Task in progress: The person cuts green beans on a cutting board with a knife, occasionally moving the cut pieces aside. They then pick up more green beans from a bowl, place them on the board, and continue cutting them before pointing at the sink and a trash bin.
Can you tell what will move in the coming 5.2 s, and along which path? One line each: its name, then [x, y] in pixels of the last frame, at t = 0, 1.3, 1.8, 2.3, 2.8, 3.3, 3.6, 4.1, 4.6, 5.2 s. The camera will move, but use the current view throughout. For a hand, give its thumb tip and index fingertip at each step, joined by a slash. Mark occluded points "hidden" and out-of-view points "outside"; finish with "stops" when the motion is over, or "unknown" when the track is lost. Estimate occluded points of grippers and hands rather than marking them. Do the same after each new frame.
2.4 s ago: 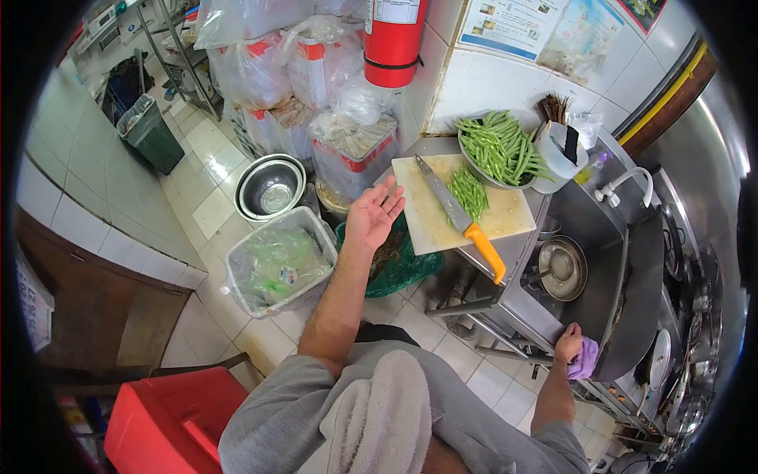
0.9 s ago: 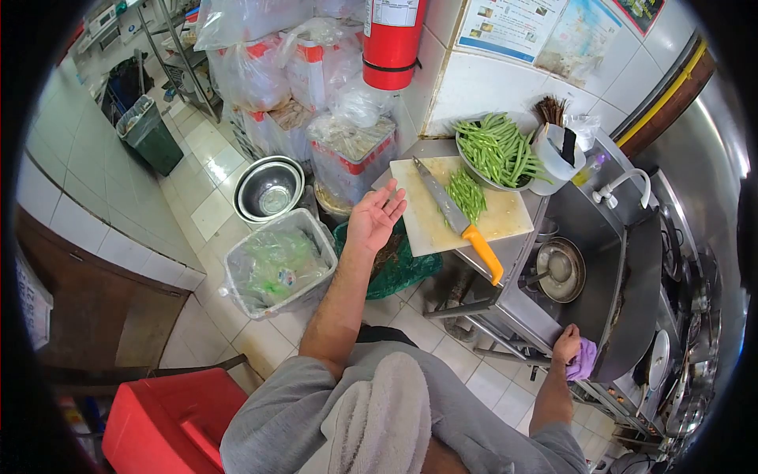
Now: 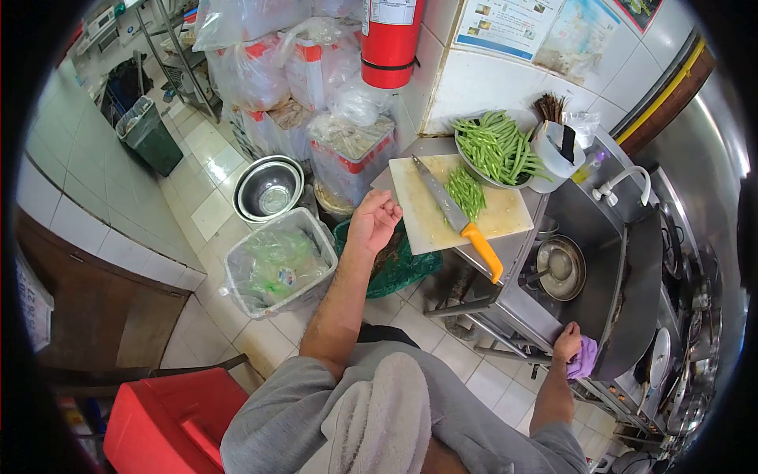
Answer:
knife with orange handle: [459, 222] [459, 222] [458, 220] [467, 227] [461, 246] [468, 230] [464, 221] [451, 230] [454, 234] [454, 241]
small bunch of green beans: hidden hidden hidden hidden hidden [429, 174] [426, 203] [433, 202] [436, 206] [437, 208]
left hand: [382, 188]/[378, 194] [434, 200]/[425, 188] [441, 191]/[428, 175] [515, 161]/[511, 156] [524, 157]/[515, 150] [425, 183]/[421, 183] [415, 204]/[417, 199] [426, 201]/[432, 197] [436, 214]/[438, 202] [436, 215]/[438, 202]
right hand: [571, 321]/[574, 320] [551, 295]/[563, 285] [477, 253]/[480, 226] [486, 271]/[491, 252] [477, 278]/[479, 252] [481, 268]/[486, 246] [474, 264]/[483, 241] [454, 281]/[467, 249] [455, 286]/[465, 252] [461, 303]/[467, 267]

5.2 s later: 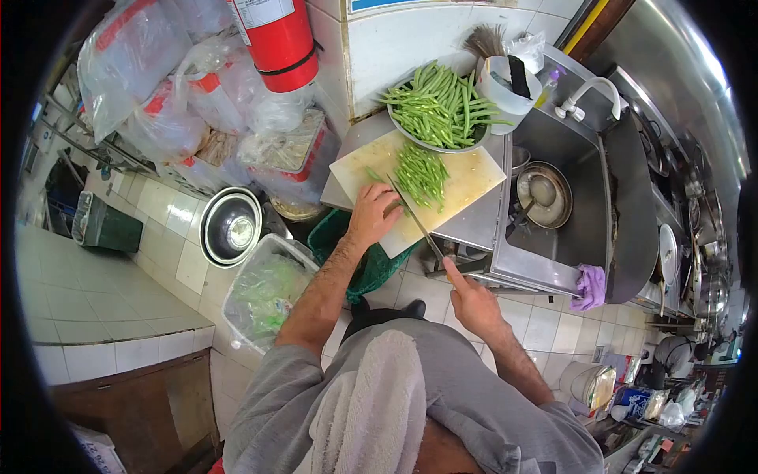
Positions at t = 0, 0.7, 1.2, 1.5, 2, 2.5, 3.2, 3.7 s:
knife with orange handle: [426, 236] [422, 221] [411, 216] [422, 236] [421, 234] [415, 224] [417, 226] [423, 230]
small bunch of green beans: [397, 201] [394, 201] [397, 200] [396, 198] [391, 192] [390, 190] stops
left hand: [399, 208]/[396, 194] [397, 206]/[395, 193] [395, 203]/[394, 193] [394, 203]/[391, 192] [393, 200]/[391, 192] [390, 198]/[388, 187] [388, 194]/[386, 186] [388, 194]/[384, 182]
right hand: [455, 294]/[449, 257] [445, 275]/[442, 238] [431, 269]/[428, 232] [443, 293]/[443, 256] [444, 292]/[441, 254] [437, 278]/[434, 241] [444, 280]/[437, 243] [445, 281]/[442, 243]

